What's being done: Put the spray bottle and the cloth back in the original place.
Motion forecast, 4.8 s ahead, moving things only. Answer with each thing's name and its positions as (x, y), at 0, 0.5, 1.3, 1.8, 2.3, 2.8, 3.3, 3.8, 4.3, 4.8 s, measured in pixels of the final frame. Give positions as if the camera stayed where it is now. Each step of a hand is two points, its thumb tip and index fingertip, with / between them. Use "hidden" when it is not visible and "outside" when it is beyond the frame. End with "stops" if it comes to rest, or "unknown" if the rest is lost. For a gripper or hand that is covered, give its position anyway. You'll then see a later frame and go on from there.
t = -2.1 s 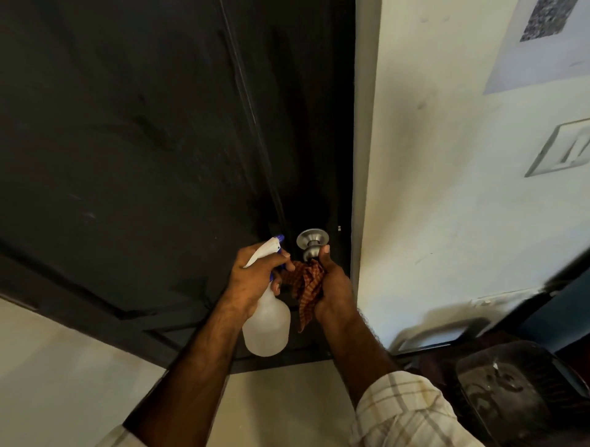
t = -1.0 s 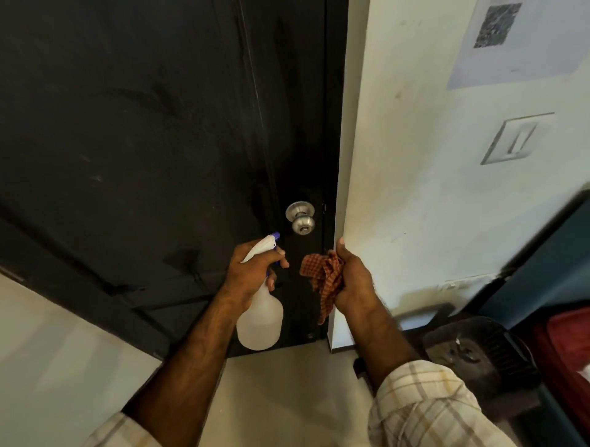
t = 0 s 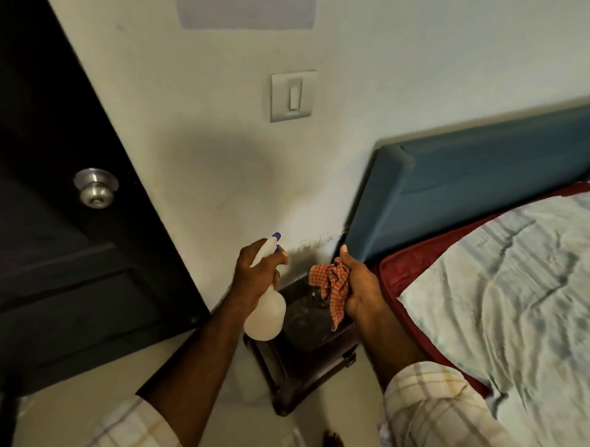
white spray bottle with blue nozzle: (265, 300) (304, 303) (307, 307) (306, 317) stops
orange checkered cloth: (332, 285) (334, 289) (335, 288) (347, 256) (361, 258) (347, 249) (337, 267) (339, 283) (299, 222) (320, 232)
left hand: (284, 254)/(283, 253) (318, 278)/(301, 272) (325, 307)/(299, 278) (331, 245)/(331, 247) (357, 242)/(344, 220) (287, 220)/(271, 220) (359, 210)/(359, 213) (283, 268)/(281, 254) (301, 169)/(305, 191) (293, 187)/(303, 218)
right hand: (335, 251)/(329, 266) (333, 260)/(330, 275) (340, 261)/(333, 271) (360, 250)/(358, 246) (377, 267)/(373, 241) (379, 234)/(382, 239) (349, 259)/(341, 210) (352, 223)/(351, 232) (350, 251)/(336, 235) (331, 222)/(318, 219)

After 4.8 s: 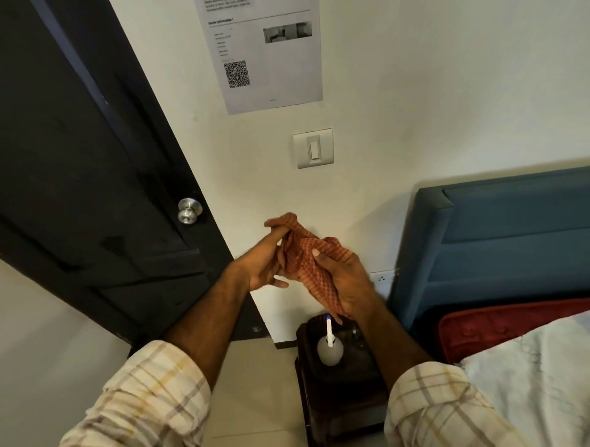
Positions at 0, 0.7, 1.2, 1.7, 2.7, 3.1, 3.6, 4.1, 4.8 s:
orange checkered cloth: (310, 261) (328, 275) (307, 288) (313, 270) (307, 258) (315, 276) (311, 278) (305, 276) (330, 297)
left hand: (286, 221)/(304, 247) (280, 249)/(285, 248) (279, 274)/(282, 277) (258, 260)/(263, 256) (249, 242)/(250, 246) (282, 242)/(280, 246) (309, 244)/(309, 239) (303, 246)/(303, 244) (312, 285)/(316, 283)
right hand: (315, 252)/(313, 250) (349, 247)/(344, 252) (342, 245)/(340, 246) (353, 242)/(353, 245) (362, 221)/(364, 230) (330, 243)/(331, 238) (323, 250)/(329, 227) (333, 259)/(327, 233) (349, 291)/(350, 288)

